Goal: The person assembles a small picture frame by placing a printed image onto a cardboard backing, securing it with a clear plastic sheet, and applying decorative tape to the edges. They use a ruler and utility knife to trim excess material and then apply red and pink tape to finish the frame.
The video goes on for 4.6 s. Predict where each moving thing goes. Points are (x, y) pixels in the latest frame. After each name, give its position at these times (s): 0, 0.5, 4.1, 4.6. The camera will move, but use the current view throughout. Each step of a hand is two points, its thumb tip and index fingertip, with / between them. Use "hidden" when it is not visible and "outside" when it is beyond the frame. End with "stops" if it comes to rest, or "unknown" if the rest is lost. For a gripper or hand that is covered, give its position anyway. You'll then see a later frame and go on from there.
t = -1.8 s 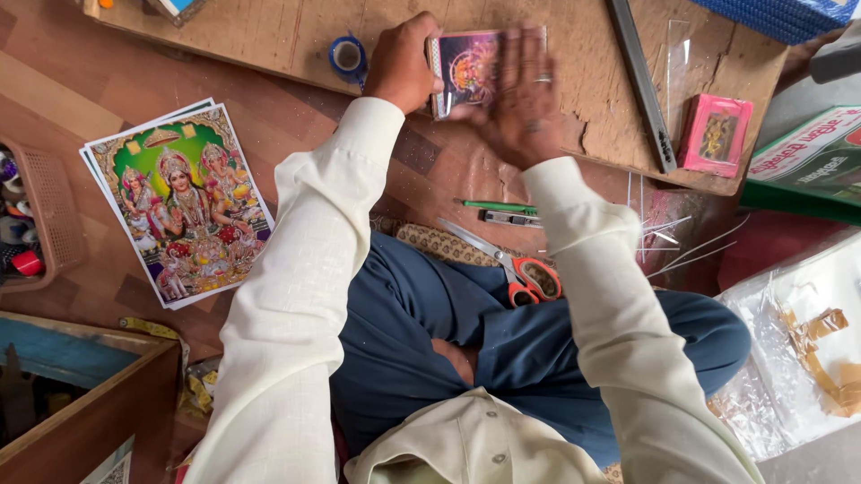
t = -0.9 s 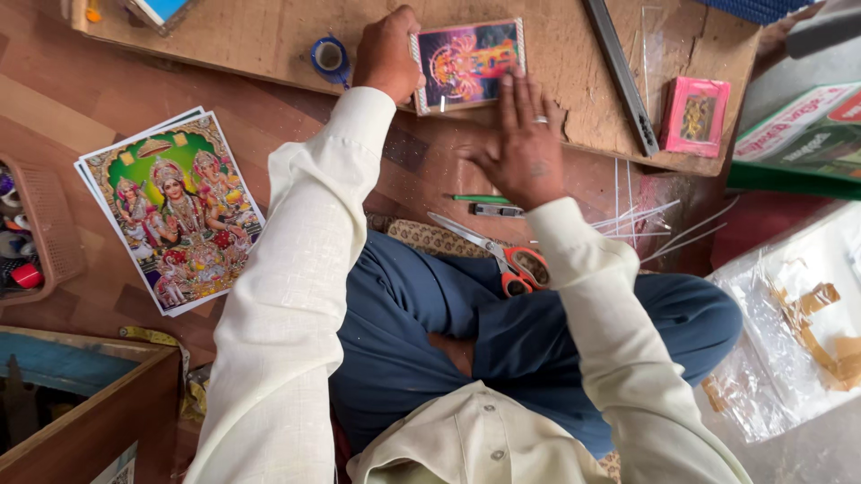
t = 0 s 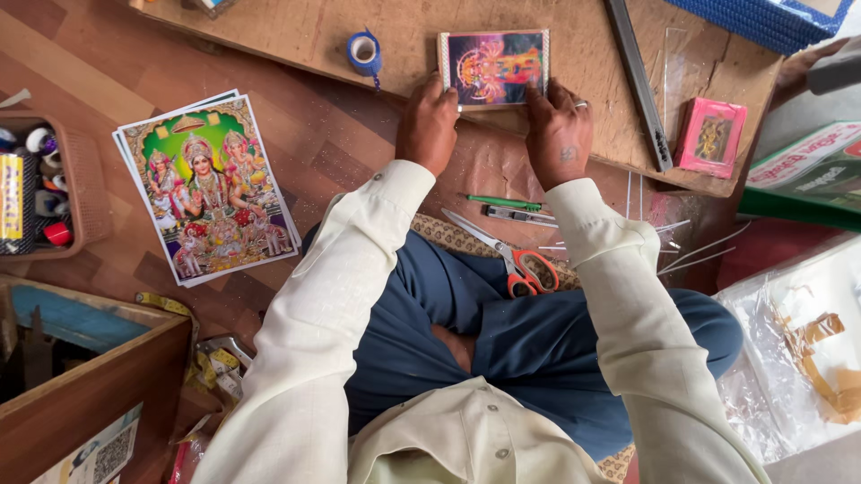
small framed deity picture: (494, 69) (491, 66) (490, 91) (490, 91)
left hand: (448, 110)/(452, 90) (451, 96)/(454, 64) outside (469, 282)/(497, 268)
right hand: (526, 107)/(530, 86) (525, 92)/(528, 65) (477, 255)/(480, 241) (524, 258)/(521, 231)

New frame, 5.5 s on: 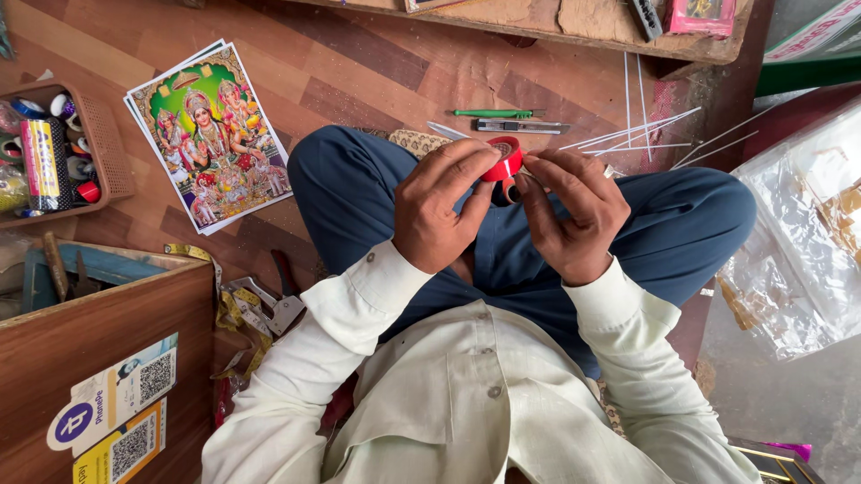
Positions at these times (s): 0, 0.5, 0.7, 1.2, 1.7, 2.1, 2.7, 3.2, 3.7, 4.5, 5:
small framed deity picture: (428, 3) (428, 3) (428, 3) (428, 3) (428, 3) (428, 3) (428, 3) (428, 3) outside stops
red tape roll: (500, 159) (498, 166) (504, 172) (489, 172) (490, 174) (470, 108) (405, 54) (399, 53) hidden hidden hidden
left hand: (488, 177)/(494, 147) (487, 182)/(501, 157) (493, 188)/(503, 162) (478, 163)/(495, 145) (480, 160)/(495, 154) (495, 121)/(473, 128) (431, 53)/(397, 44) (428, 47)/(421, 48) stops
right hand: (521, 176)/(531, 158) (522, 182)/(526, 171) (527, 191)/(530, 182) (535, 191)/(527, 171) (517, 172)/(519, 167) (496, 106)/(493, 108) (542, 30)/(544, 31) (542, 25)/(544, 29) (542, 23)/(543, 32) (537, 20)/(559, 4) (544, 18)/(545, 4)

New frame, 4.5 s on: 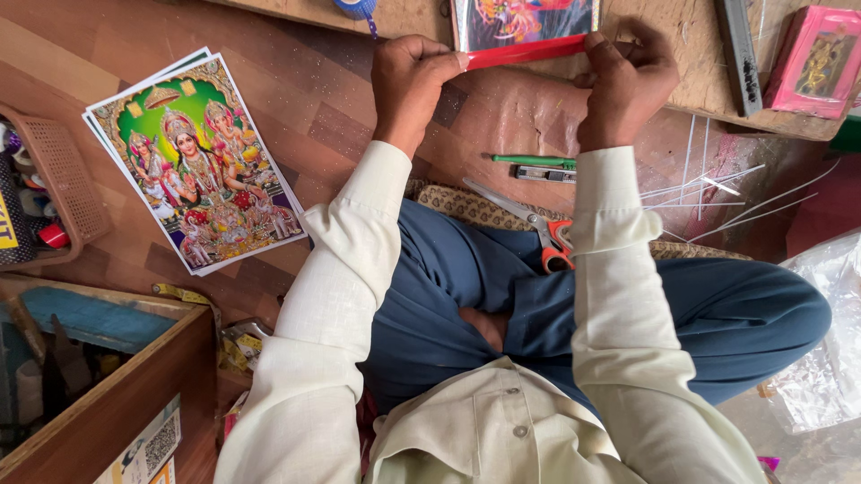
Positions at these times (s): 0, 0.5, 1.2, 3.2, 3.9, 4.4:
small framed deity picture: (526, 13) (526, 13) (526, 11) outside (540, 2) (538, 12)
red tape roll: hidden hidden hidden (548, 84) (438, 39) (454, 71)
left hand: (462, 57)/(454, 57) (465, 51)/(455, 53) (465, 57)/outside (557, 107)/(542, 25) (454, 40)/(431, 41) (479, 76)/(468, 44)
right hand: (597, 35)/(627, 16) (605, 31)/(609, 14) (575, 79)/(580, 33) outside (571, 4)/outside unknown

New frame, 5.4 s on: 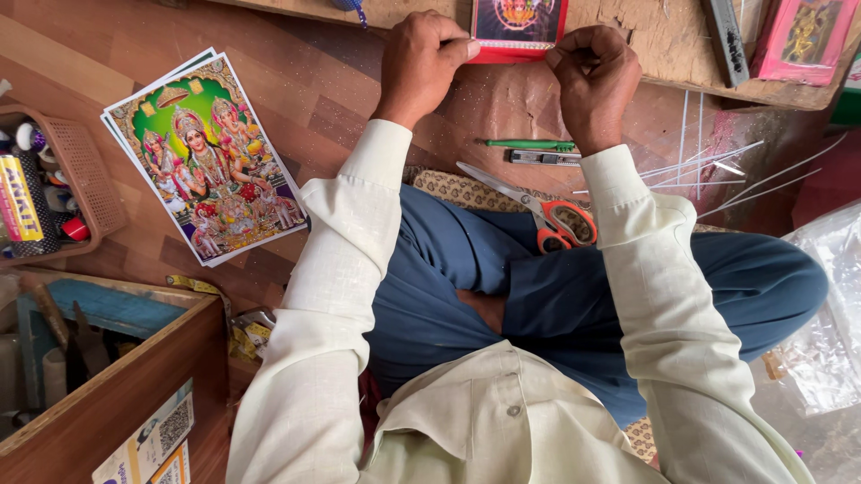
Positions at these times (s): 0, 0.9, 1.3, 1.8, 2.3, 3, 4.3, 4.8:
small framed deity picture: (519, 16) (521, 6) (522, 5) (520, 7) outside outside (523, 13) (527, 22)
red tape roll: hidden hidden hidden (474, 54) (498, 64) (529, 79) hidden hidden
left hand: (477, 43)/(467, 42) (487, 47)/(484, 54) (488, 46)/(479, 20) (480, 52)/(500, 14) (487, 57)/(502, 23) (541, 90)/(528, 75) (458, 52)/(446, 38) (460, 44)/(450, 43)
right hand: (553, 54)/(564, 51) (514, 38)/(581, 13) (569, 17)/outside (509, 55)/(563, 9) (591, 22)/outside (575, 11)/outside (582, 51)/(596, 32) (586, 42)/(595, 40)

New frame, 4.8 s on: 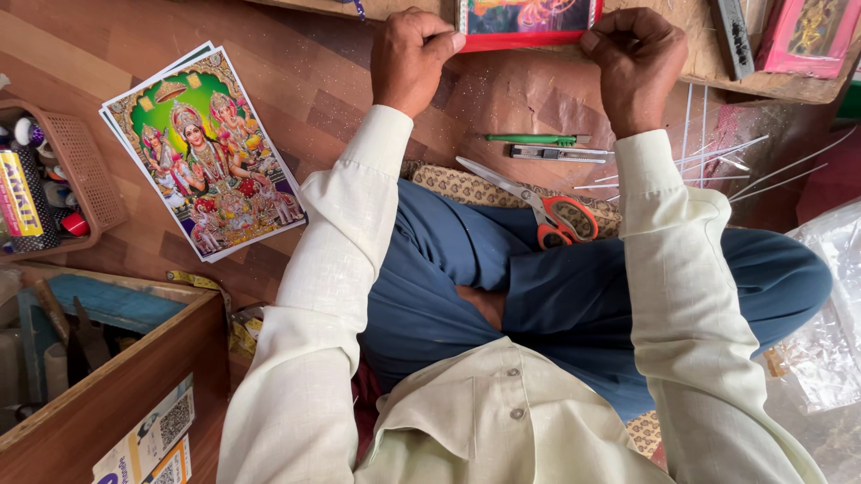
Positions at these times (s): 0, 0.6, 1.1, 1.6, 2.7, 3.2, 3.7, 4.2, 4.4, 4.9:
small framed deity picture: (529, 13) (527, 14) (528, 14) (535, 9) outside outside outside outside outside outside
red tape roll: hidden hidden hidden hidden hidden hidden (530, 81) (526, 75) (446, 38) (462, 45)
left hand: (460, 36)/(451, 35) (460, 32)/(452, 32) (458, 31)/(451, 33) (475, 40)/(468, 49) (479, 47)/(491, 12) (478, 42)/(496, 9) (539, 95)/(540, 21) (538, 88)/(525, 83) (481, 56)/(463, 54) (479, 46)/(470, 25)
right hand: (589, 34)/(598, 32) (590, 35)/(598, 34) (588, 36)/(597, 32) outside (528, 42)/outside (554, 35)/outside outside (563, 5)/outside (564, 8)/outside outside

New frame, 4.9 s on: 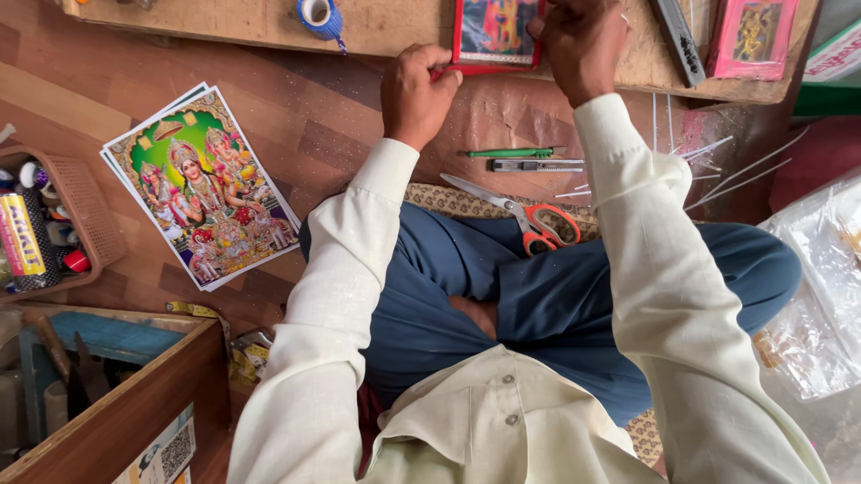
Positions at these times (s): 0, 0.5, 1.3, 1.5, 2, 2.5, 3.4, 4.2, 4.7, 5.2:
small framed deity picture: (498, 21) (506, 32) (505, 40) (505, 34) (508, 27) (511, 31) (511, 27) (505, 18) (500, 16) (508, 40)
left hand: (454, 73)/(444, 55) (470, 77)/(459, 68) (466, 71)/(461, 70) (471, 73)/(469, 75) (476, 75)/(479, 75) (479, 74)/(488, 39) (478, 74)/(472, 50) (475, 73)/(472, 64) (464, 71)/(460, 59) (472, 67)/(465, 51)
right hand: (537, 20)/(551, 5) (540, 72)/(550, 62) (542, 67)/(554, 52) (555, 50)/(562, 40) (502, 52)/(562, 19) (530, 65)/(547, 16) (561, 54)/(548, 26) (551, 53)/(544, 26) (555, 49)/(542, 27) (565, 50)/(558, 40)

